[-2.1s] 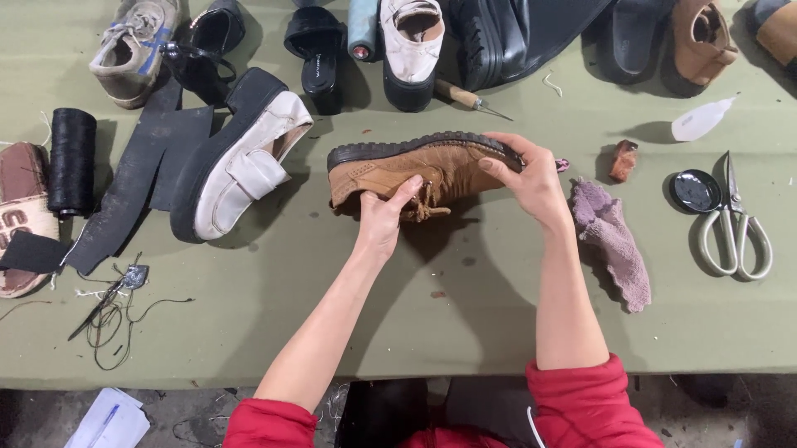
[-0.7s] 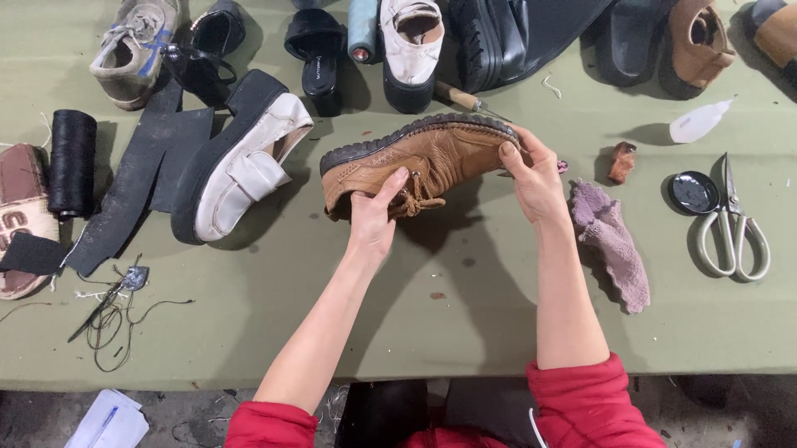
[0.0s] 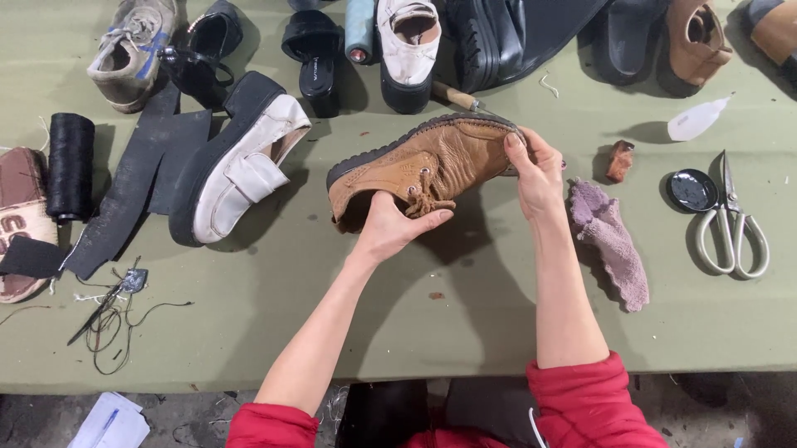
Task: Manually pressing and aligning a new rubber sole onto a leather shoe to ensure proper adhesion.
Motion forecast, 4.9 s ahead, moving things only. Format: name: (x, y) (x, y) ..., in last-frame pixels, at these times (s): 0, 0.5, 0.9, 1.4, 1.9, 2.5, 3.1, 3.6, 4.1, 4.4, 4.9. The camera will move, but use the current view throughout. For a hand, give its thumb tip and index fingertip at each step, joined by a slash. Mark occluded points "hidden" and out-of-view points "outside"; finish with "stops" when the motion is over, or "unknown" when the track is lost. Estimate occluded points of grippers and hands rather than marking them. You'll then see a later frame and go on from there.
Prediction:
brown leather lace-up shoe with black rubber sole: (423, 165) (419, 162) (416, 161) (411, 126) (399, 147) (388, 150) (383, 149) (397, 139) (412, 166) stops
left hand: (454, 222)/(436, 184) (431, 193)/(412, 165) (430, 191)/(413, 167) (386, 154)/(382, 140) (348, 159)/(388, 149) (352, 156)/(389, 151) (345, 158)/(377, 152) (434, 188)/(430, 175) (432, 198)/(439, 196) (427, 189)/(431, 192) (430, 192)/(432, 202)
right hand: (508, 134)/(501, 128) (500, 142)/(496, 123) (505, 137)/(493, 120) (553, 136)/(502, 101) (477, 146)/(448, 129) (402, 217)/(411, 161) (401, 209)/(408, 159) (428, 195)/(433, 142) (447, 208)/(452, 146) (450, 205)/(455, 154) (451, 198)/(452, 154)

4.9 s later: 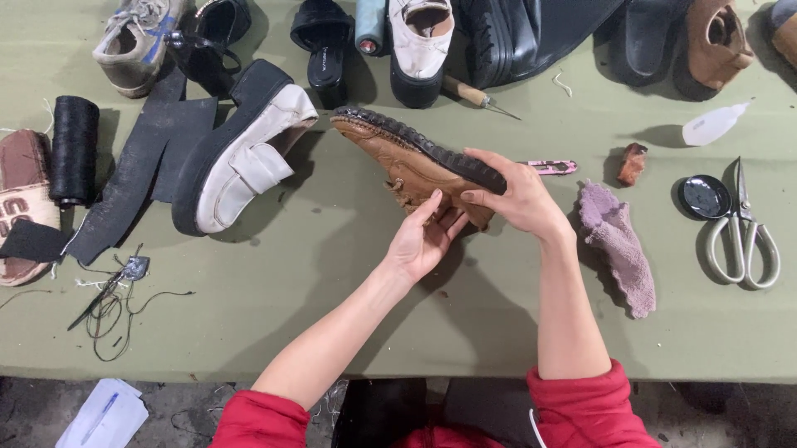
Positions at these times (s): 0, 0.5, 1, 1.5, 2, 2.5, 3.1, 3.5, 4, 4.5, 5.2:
brown leather lace-up shoe with black rubber sole: (422, 165) (427, 164) (443, 163) (441, 165) (438, 171) (434, 166) (438, 169) (438, 169) (438, 170) stops
left hand: (438, 189)/(440, 200) (451, 198)/(460, 196) (400, 157)/(391, 144) (390, 165)/(350, 93) (388, 181)/(364, 142) (390, 176)/(370, 141) (386, 170)/(371, 146) (384, 165)/(371, 148) (384, 165)/(368, 139) (384, 166)/(372, 147) (384, 169)/(374, 151)
right hand: (461, 196)/(463, 150) (466, 194)/(466, 147) (488, 192)/(492, 147) (488, 190)/(488, 148) (446, 171)/(460, 124) (418, 166)/(421, 134) (411, 156)/(416, 137) (410, 156)/(417, 142) (410, 158)/(409, 140) (408, 160)/(409, 141) (399, 166)/(404, 149)

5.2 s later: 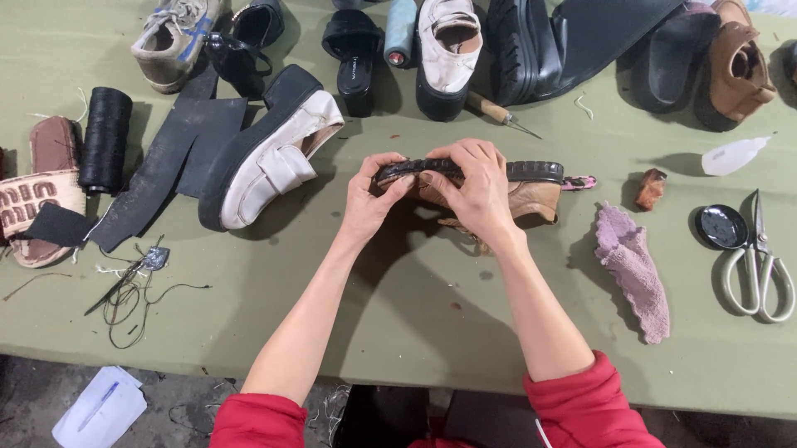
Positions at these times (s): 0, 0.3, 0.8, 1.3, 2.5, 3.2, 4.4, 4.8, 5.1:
left hand: (408, 178)/(400, 160) (408, 178)/(400, 161) (408, 178)/(400, 161) (410, 179)/(400, 160) (396, 187)/(389, 160) (393, 181)/(387, 163) (404, 187)/(398, 159) stops
right hand: (425, 176)/(431, 160) (424, 176)/(433, 161) (421, 174)/(432, 162) (420, 175)/(434, 162) (423, 174)/(434, 161) (434, 168)/(441, 150) (448, 192)/(458, 154) (446, 184)/(457, 158) (449, 182)/(458, 159)

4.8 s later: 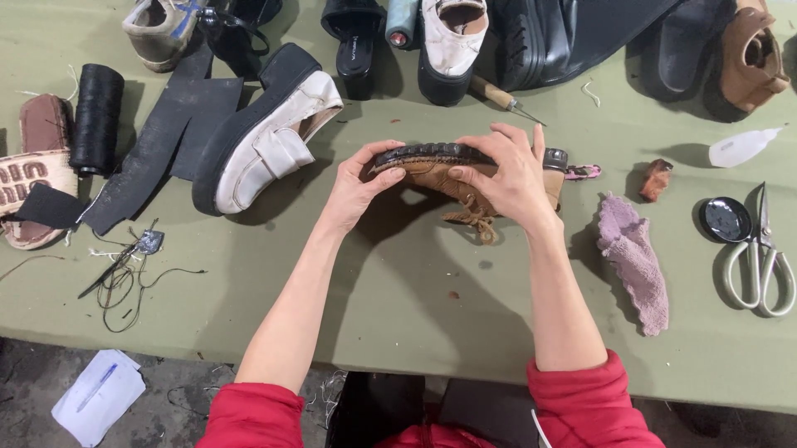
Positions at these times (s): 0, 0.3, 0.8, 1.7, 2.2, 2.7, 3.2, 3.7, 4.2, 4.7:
left hand: (403, 171)/(398, 144) (403, 172)/(398, 145) (404, 172)/(398, 145) (419, 182)/(411, 146) stops
right hand: (447, 171)/(458, 144) (450, 168)/(459, 145) (452, 169)/(462, 144) (442, 178)/(450, 146) (444, 176)/(449, 148) (476, 195)/(479, 146) (478, 187)/(483, 156) (479, 188)/(485, 155) (476, 188)/(483, 156) (461, 187)/(470, 151)

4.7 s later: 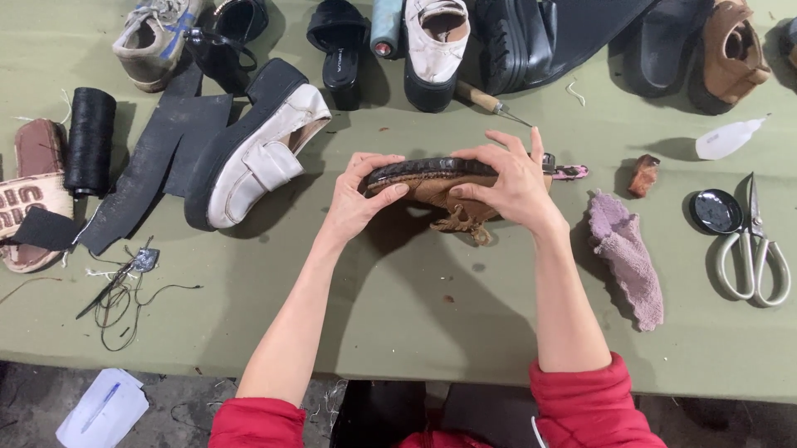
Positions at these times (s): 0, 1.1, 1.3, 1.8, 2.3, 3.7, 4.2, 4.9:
brown leather lace-up shoe with black rubber sole: (453, 188) (452, 185) (452, 184) (451, 184) (452, 185) (440, 179) stops
left hand: (408, 190)/(400, 157) (413, 192)/(397, 154) (412, 190)/(397, 155) (412, 189)/(396, 158) (410, 188)/(394, 157) (391, 181)/(372, 150) (391, 185)/(374, 156) (387, 175)/(368, 146)
right hand: (449, 192)/(456, 157) (446, 190)/(458, 153) (450, 187)/(459, 152) (450, 185)/(459, 151) (467, 189)/(476, 156) (477, 185)/(490, 143) (477, 188)/(489, 148) (496, 173)/(503, 132)

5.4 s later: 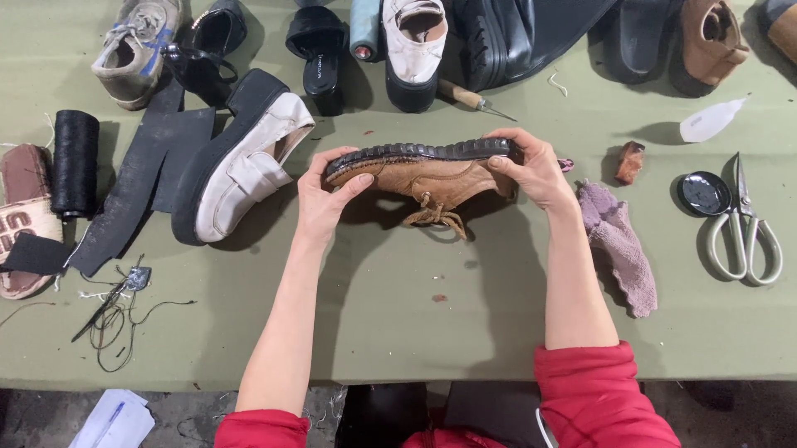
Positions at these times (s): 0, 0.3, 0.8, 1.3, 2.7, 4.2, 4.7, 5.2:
brown leather lace-up shoe with black rubber sole: (425, 174) (425, 174) (424, 173) (420, 169) (410, 153) (414, 156) (411, 164) (416, 171)
left hand: (372, 178)/(352, 151) (371, 179)/(349, 151) (371, 176)/(345, 148) (361, 173)/(341, 148) (328, 158)/(322, 148) (341, 161)/(331, 154) (339, 165)/(321, 149) (346, 178)/(326, 155)
right hand: (480, 166)/(485, 136) (480, 166)/(486, 138) (480, 165)/(485, 135) (483, 154)/(490, 131) (507, 134)/(493, 95) (520, 126)/(491, 123) (496, 142)/(491, 116) (496, 144)/(494, 126)

